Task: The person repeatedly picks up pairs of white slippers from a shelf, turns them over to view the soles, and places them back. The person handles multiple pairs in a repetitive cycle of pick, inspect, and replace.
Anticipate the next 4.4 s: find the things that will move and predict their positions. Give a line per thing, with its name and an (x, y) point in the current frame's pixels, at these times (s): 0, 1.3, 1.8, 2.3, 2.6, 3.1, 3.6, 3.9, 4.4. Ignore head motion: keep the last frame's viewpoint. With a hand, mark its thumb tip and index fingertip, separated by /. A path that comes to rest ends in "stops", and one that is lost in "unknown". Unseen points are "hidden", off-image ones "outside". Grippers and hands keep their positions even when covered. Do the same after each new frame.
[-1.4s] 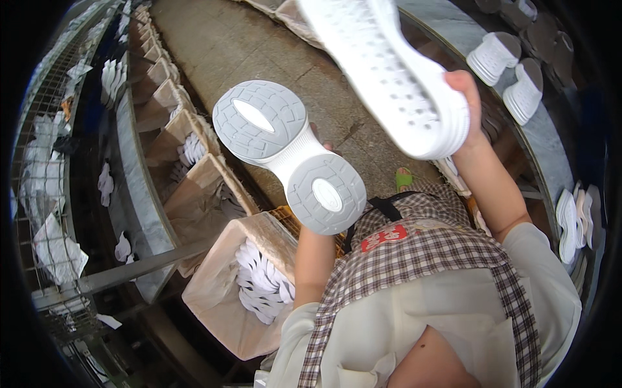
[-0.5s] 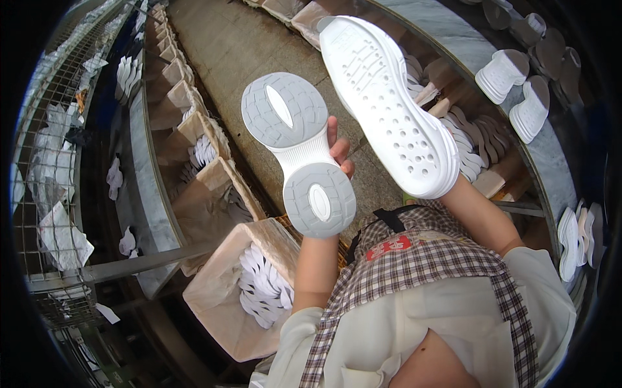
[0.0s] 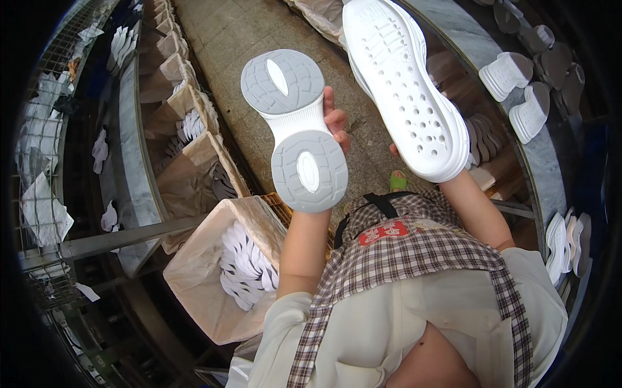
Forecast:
stack of white soles with grey tread: (403, 92) (524, 69) stops
stack of white soles with grey tread: (536, 39) (536, 39) (536, 39) hidden hidden hidden (514, 30) (469, 13) (390, 88)
left hand: (280, 123)/(306, 88) (504, 43)/(508, 56) (523, 55)/(506, 45) (501, 21)/(495, 17) (504, 32)/(497, 28) (507, 40)/(502, 34) (504, 22)/(501, 19) (435, 29)/(425, 21) (374, 119)/(361, 96)

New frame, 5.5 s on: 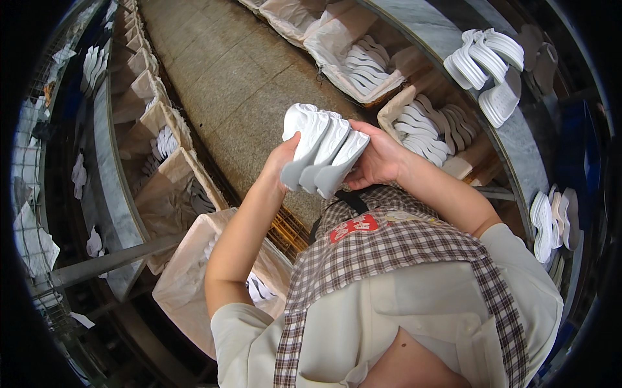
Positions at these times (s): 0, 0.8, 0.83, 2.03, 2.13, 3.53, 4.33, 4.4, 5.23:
stack of white soles with grey tread: (321, 150) (299, 114) (298, 114) (307, 100) (307, 101) (304, 120) (306, 123) (305, 123) (259, 153)
left hand: (298, 129)/(319, 131) (280, 126)/(290, 107) (279, 126)/(290, 106) (296, 146)/(289, 122) (296, 145)/(291, 123) (271, 126)/(286, 111) (267, 137)/(288, 122) (266, 137)/(287, 121) (266, 151)/(288, 127)
right hand: (350, 119)/(328, 143) (340, 108)/(333, 93) (340, 112)/(332, 94) (347, 153)/(339, 110) (348, 153)/(339, 108) (358, 100)/(332, 89) (373, 121)/(347, 111) (374, 121)/(347, 112) (334, 122)/(287, 144)

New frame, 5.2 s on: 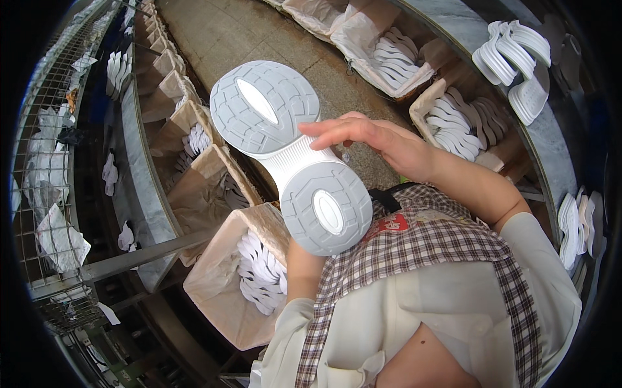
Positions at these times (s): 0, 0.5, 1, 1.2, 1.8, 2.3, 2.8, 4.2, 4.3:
stack of white soles with grey tread: (290, 158) (286, 161) (287, 165) (287, 165) (291, 151) (271, 168) (280, 164) (335, 119) (348, 112)
left hand: (298, 151)/(319, 127) (294, 154)/(316, 127) (292, 165)/(314, 134) (293, 167)/(313, 134) (292, 149)/(307, 119) (266, 176)/(295, 130) (276, 172)/(301, 133) (309, 129)/(324, 111) (324, 122)/(337, 110)
right hand: (362, 127)/(317, 148) (363, 126)/(315, 153) (356, 138)/(308, 158) (356, 137)/(309, 156) (338, 205)/(315, 142) (465, 86)/(402, 62) (444, 82)/(397, 77) (428, 121)/(389, 96) (424, 124)/(388, 95)

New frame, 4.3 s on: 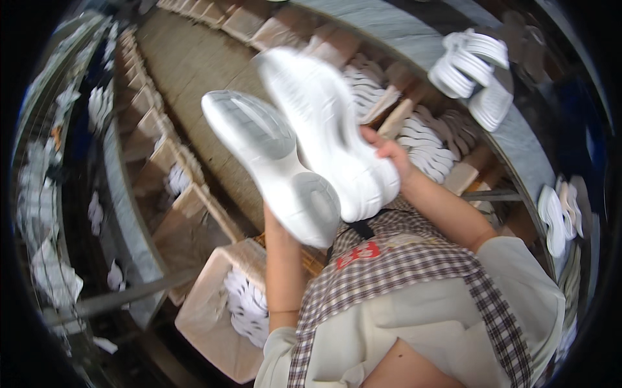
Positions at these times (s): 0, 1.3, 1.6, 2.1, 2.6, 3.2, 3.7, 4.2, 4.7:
stack of white soles with grey tread: (471, 60) (472, 54) (481, 54) (395, 162) (427, 144) (417, 152) (432, 148) (429, 147) (425, 158)
stack of white soles with grey tread: (306, 150) (328, 148) (313, 167) (323, 200) (343, 234) (370, 225) stops
left hand: (284, 163)/(297, 149) (308, 145)/(327, 131) (295, 174)/(312, 160) (316, 207)/(308, 196) (338, 238)/(342, 236) (367, 227)/(366, 228) (367, 222)/(365, 226) stops
right hand: (380, 152)/(344, 129) (492, 34)/(469, 41) (505, 34)/(487, 32) (420, 153)/(400, 156) (442, 144)/(439, 141) (435, 157)/(430, 138) (457, 156)/(457, 143) (460, 152)/(460, 146) (451, 171)/(449, 156)

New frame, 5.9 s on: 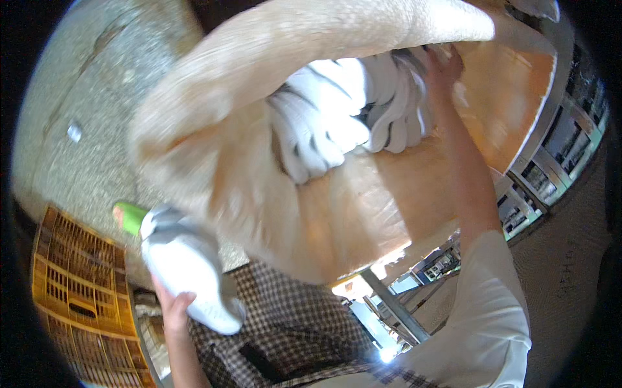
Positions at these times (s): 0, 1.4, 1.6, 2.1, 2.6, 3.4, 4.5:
stack of white soles with grey tread: (190, 270) (485, 102) (486, 76) (445, 51) (437, 50) hidden hidden
left hand: (189, 295)/(160, 257) (200, 304)/(174, 279) (223, 287)/(204, 262) (235, 288)/(215, 265) (275, 264)/(251, 240) (201, 329)/(165, 301) outside
right hand: (426, 52)/(450, 43) (480, 135)/(521, 137) (477, 96)/(514, 101) (437, 76)/(468, 67) (432, 61)/(462, 58) (321, 294)/(320, 271) (556, 259)/(556, 242)

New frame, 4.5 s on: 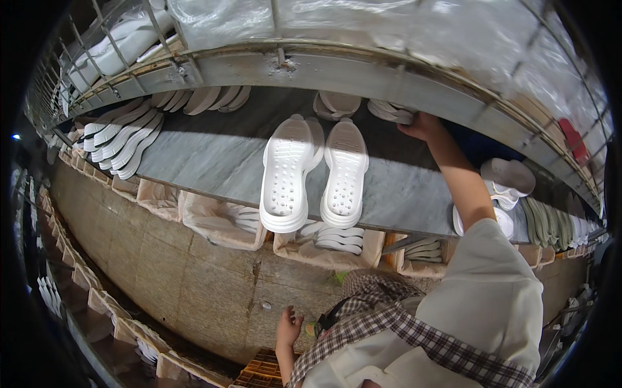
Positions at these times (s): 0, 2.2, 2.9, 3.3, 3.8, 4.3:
stack of white soles with grey tread: (391, 112) (220, 345) (204, 347) (207, 345) (216, 331) (209, 333)
left hand: (302, 315)/(291, 306) (209, 351)/(219, 324) (212, 358)/(204, 331) (218, 365)/(204, 337) (240, 361)/(213, 333) (216, 350)/(210, 324)
right hand: (413, 99)/(403, 102) (251, 355)/(225, 312) (263, 367)/(235, 335) (264, 369)/(236, 329) (266, 359)/(242, 320) (263, 367)/(241, 323)

